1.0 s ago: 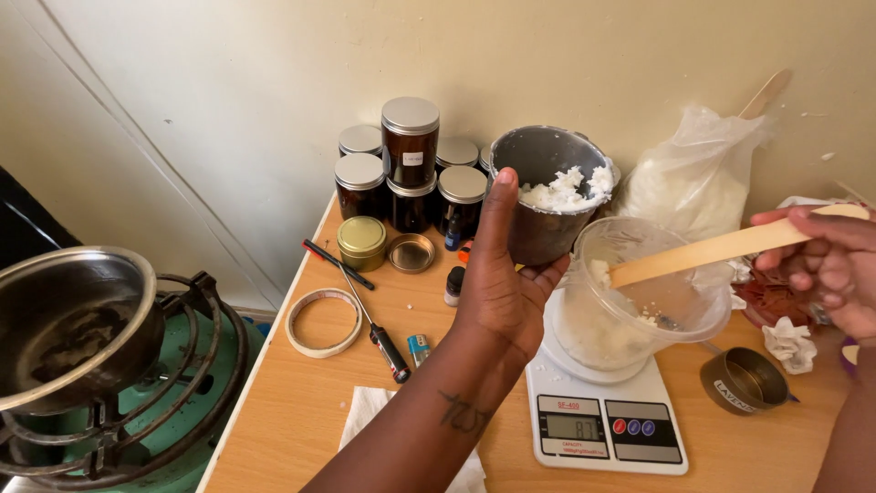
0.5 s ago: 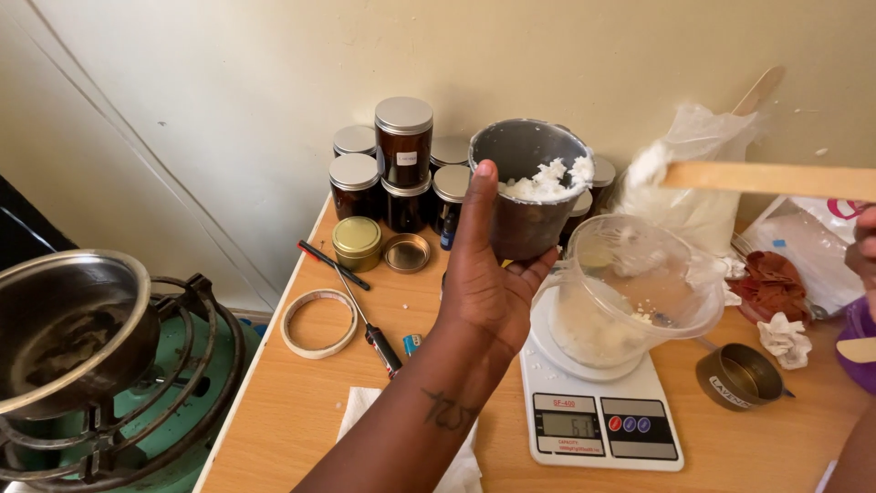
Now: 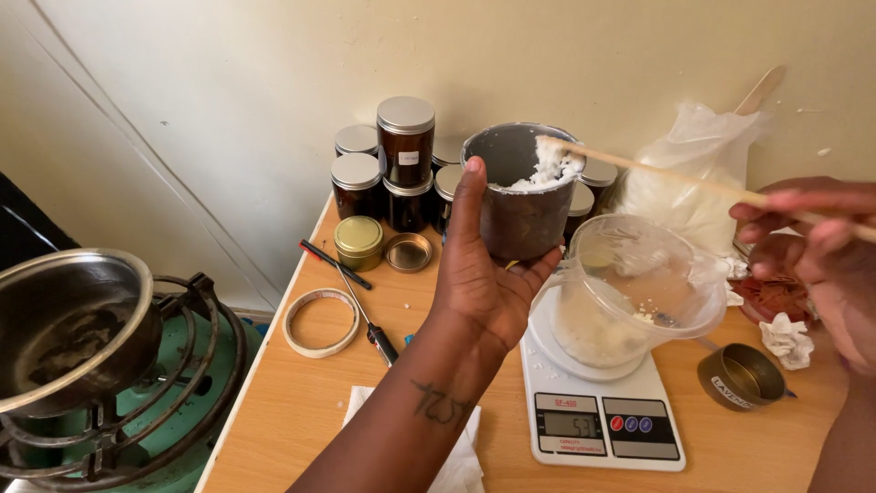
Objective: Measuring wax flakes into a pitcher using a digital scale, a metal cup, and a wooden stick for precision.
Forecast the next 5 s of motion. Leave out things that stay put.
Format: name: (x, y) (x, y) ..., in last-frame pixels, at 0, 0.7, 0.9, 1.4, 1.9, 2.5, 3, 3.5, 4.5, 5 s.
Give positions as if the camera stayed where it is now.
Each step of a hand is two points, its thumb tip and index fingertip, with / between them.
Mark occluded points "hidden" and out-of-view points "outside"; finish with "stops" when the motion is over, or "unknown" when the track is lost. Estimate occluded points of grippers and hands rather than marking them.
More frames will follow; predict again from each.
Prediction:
dark metal cup: (521, 192) (509, 194) (495, 189) (522, 192) (527, 195) (535, 199) (525, 192) (515, 192) (505, 187) (488, 183)
flat wooden stick: (712, 188) (721, 201) (736, 182) (714, 260) (684, 265) (680, 264) (742, 240) hidden hidden hidden
left hand: (471, 169)/(497, 172) (457, 169)/(486, 176) (444, 165)/(476, 170) (470, 173)/(495, 171) (477, 180)/(500, 176) (486, 185)/(508, 182) (474, 176)/(497, 173) (459, 165)/(492, 172) (450, 165)/(495, 169) (431, 168)/(484, 174)
right hand: (824, 228)/(782, 195) (853, 250)/(801, 225) (850, 221)/(819, 237) (763, 207)/(739, 230) (709, 219)/(688, 244) (706, 223)/(679, 245) (831, 197)/(789, 215) unknown

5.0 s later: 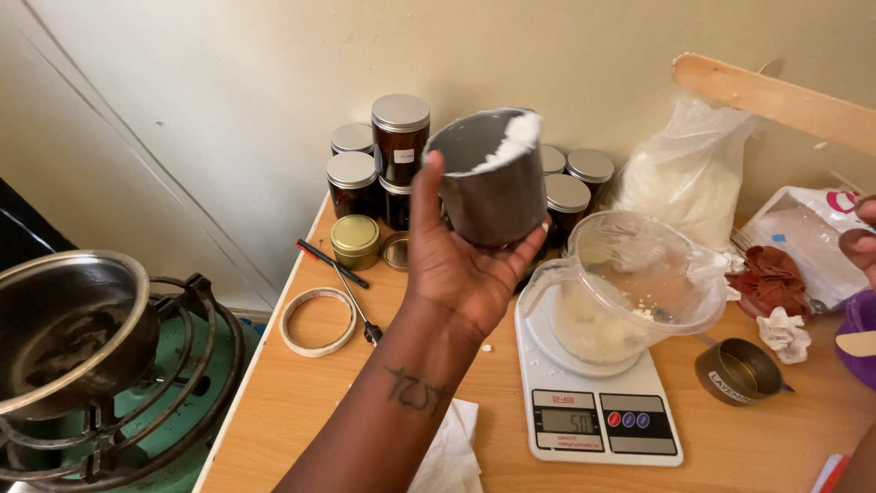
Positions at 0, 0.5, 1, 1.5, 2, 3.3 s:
dark metal cup: (489, 177) (478, 156) (533, 175) (549, 185) (588, 202) hidden
flat wooden stick: hidden (759, 167) (697, 248) (673, 278) stops
left hand: (432, 161)/(484, 168) (411, 153)/(491, 163) (465, 156)/(539, 175) (485, 163)/(542, 173) (532, 174)/(561, 181) (510, 232)/(530, 198)

